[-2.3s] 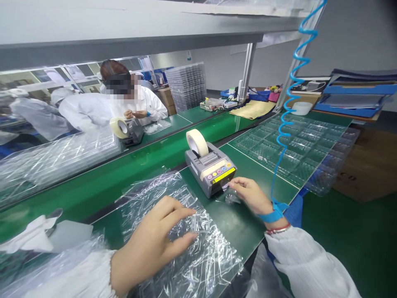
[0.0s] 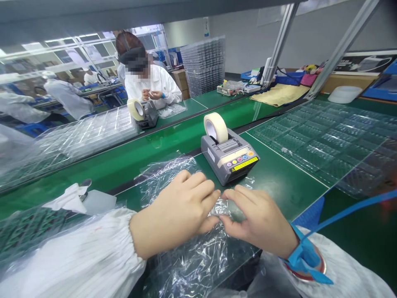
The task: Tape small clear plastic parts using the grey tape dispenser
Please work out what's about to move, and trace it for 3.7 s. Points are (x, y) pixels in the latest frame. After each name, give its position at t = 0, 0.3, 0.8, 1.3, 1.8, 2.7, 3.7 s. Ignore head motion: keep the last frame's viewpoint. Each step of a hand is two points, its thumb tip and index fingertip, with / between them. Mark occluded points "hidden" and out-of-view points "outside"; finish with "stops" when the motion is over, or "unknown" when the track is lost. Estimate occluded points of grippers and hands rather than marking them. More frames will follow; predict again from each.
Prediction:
small clear plastic part: (220, 207) (187, 160) (151, 163) (100, 166) (100, 166) (100, 166) hidden
small clear plastic part: hidden hidden hidden hidden (170, 177) (195, 207) (200, 210)
left hand: (218, 221)/(218, 196) (185, 166)/(180, 162) (143, 161)/(138, 158) (166, 186)/(164, 183) (171, 183)/(173, 178) (195, 215)/(198, 201) (200, 216)/(201, 203)
right hand: (224, 211)/(222, 199) (216, 200)/(215, 181) (190, 229)/(192, 224) (177, 222)/(176, 228) (187, 215)/(184, 224) (248, 172)/(246, 161) (248, 170)/(245, 176)

